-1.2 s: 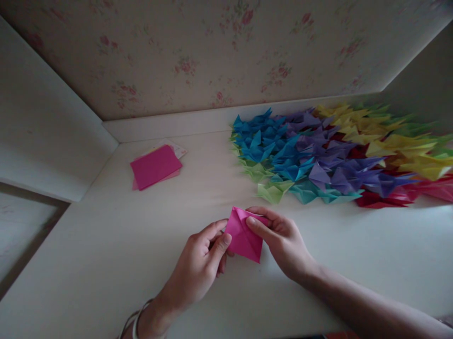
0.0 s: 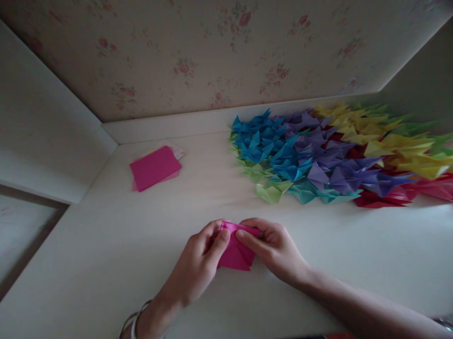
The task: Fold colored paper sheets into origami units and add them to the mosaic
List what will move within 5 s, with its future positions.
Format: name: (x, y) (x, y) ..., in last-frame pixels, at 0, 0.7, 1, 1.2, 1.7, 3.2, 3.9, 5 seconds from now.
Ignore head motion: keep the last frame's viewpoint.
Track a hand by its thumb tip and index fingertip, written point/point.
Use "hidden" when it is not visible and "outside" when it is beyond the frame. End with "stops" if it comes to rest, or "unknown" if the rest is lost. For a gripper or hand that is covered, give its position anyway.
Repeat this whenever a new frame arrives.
folded pink origami paper: (237, 249) (238, 262) (235, 257) (233, 257) (229, 252) (233, 255) (240, 257) (238, 250)
left hand: (227, 229)/(233, 232) (231, 232)/(231, 252) (226, 229)/(225, 247) (224, 226)/(222, 245) (221, 224)/(223, 220) (230, 243)/(236, 237) (232, 256)/(240, 247) (233, 246)/(240, 235)
right hand: (236, 230)/(233, 236) (229, 256)/(232, 244) (235, 243)/(227, 242) (242, 231)/(228, 223) (245, 243)/(229, 241) (243, 243)/(234, 238) (252, 241)/(247, 241) (244, 241)/(236, 242)

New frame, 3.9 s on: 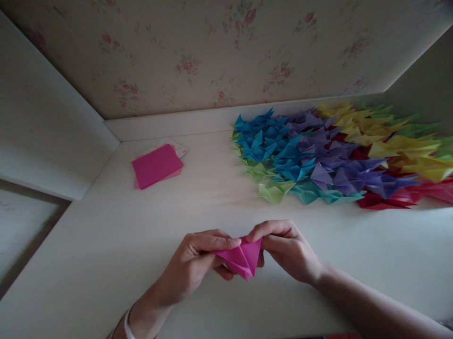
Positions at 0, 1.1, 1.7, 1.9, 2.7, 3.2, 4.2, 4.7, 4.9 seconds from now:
folded pink origami paper: (242, 256) (239, 250) (238, 247) (239, 247) (239, 250) (241, 252) (236, 246) (239, 258) (236, 250)
left hand: (234, 255)/(242, 246) (235, 246)/(241, 234) (234, 246)/(240, 229) (236, 246)/(244, 236) (233, 241)/(241, 248) (234, 237)/(240, 246) (230, 237)/(232, 248) (234, 246)/(239, 262) (232, 241)/(234, 255)
right hand: (255, 241)/(250, 241) (246, 241)/(237, 242) (241, 240)/(236, 245) (241, 238)/(236, 245) (240, 238)/(238, 250) (240, 245)/(237, 246) (237, 239)/(236, 245) (240, 245)/(249, 265) (244, 236)/(245, 257)

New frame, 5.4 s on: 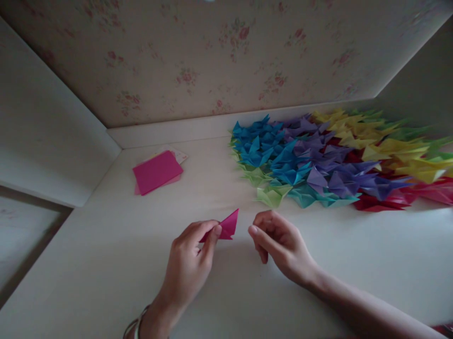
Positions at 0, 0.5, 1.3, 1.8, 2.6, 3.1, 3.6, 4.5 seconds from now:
folded pink origami paper: (226, 227) (237, 234) (233, 240) (234, 243) (236, 245) (238, 249) (211, 244) (234, 250)
left hand: (219, 230)/(223, 229) (237, 241)/(245, 225) (232, 238)/(238, 217) (228, 241)/(235, 219) (222, 247)/(240, 224) (227, 249)/(241, 228) (223, 243)/(219, 224) (222, 247)/(233, 220)
right hand: (246, 229)/(249, 232) (237, 241)/(237, 241) (237, 251)/(235, 248) (241, 250)/(239, 247) (245, 250)/(235, 236) (248, 246)/(236, 233) (238, 274)/(229, 258) (249, 251)/(233, 230)

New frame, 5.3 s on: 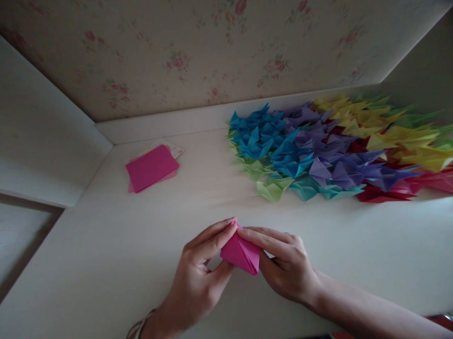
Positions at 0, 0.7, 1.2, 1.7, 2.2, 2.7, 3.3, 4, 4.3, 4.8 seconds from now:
folded pink origami paper: (241, 251) (241, 260) (233, 245) (233, 250) (232, 254) (235, 252) (232, 252) (230, 246) (232, 250) (238, 264)
left hand: (234, 256)/(241, 226) (233, 240)/(235, 236) (224, 231)/(226, 228) (228, 230)/(230, 231) (226, 229)/(232, 232) (230, 234)/(229, 235) (224, 229)/(226, 240) (227, 232)/(227, 242) (227, 232)/(227, 249) (234, 238)/(233, 259)
right hand: (253, 244)/(235, 231) (251, 246)/(235, 245) (249, 232)/(234, 231) (236, 235)/(236, 249) (236, 236)/(235, 251) (240, 237)/(239, 251) (233, 242)/(245, 265) (230, 252)/(233, 269) (226, 266)/(232, 277) (234, 244)/(247, 269)

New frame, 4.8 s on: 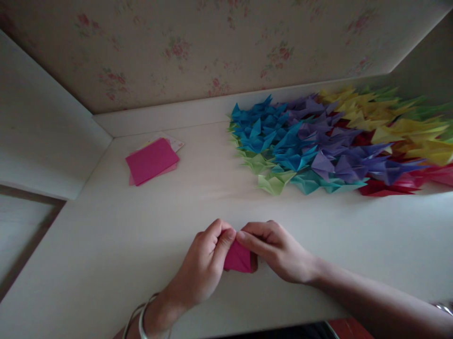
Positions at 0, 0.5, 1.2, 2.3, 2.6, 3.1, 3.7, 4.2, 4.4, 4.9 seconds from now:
folded pink origami paper: (239, 254) (243, 225) (243, 232) (238, 230) (242, 228) (236, 227) (239, 225) (237, 227) (235, 228) (233, 226)
left hand: (235, 230)/(234, 250) (228, 230)/(227, 213) (234, 243)/(241, 230) (221, 234)/(232, 230) (224, 232)/(234, 225) (229, 229)/(234, 224) (230, 224)/(231, 208) (232, 223)/(235, 211) (232, 220)/(239, 213) (223, 219)/(221, 203)
right hand: (235, 235)/(247, 259) (246, 211)/(246, 234) (253, 227)/(238, 223) (249, 236)/(243, 239) (250, 228)/(250, 230) (244, 232)/(245, 229) (250, 220)/(252, 223) (244, 223)/(245, 226) (244, 221)/(245, 225) (250, 214)/(241, 221)

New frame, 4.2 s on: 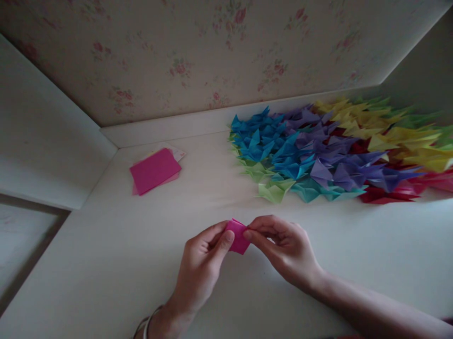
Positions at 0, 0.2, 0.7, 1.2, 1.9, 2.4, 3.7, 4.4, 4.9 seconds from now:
folded pink origami paper: (239, 236) (237, 238) (235, 235) (236, 236) (247, 241) (238, 240) (246, 255) (241, 241) (241, 246)
left hand: (233, 233)/(236, 221) (233, 230)/(240, 222) (224, 228)/(222, 212) (226, 229)/(227, 216) (233, 255)/(240, 225) (233, 246)/(238, 262) (232, 255)/(241, 251) (233, 242)/(239, 252) (237, 247)/(239, 260)
right hand: (245, 232)/(247, 236) (246, 230)/(246, 235) (251, 224)/(242, 231) (251, 226)/(244, 229) (257, 224)/(249, 228) (248, 232)/(247, 246) (258, 248)/(253, 253) (246, 238)/(241, 231) (241, 245)/(240, 240)

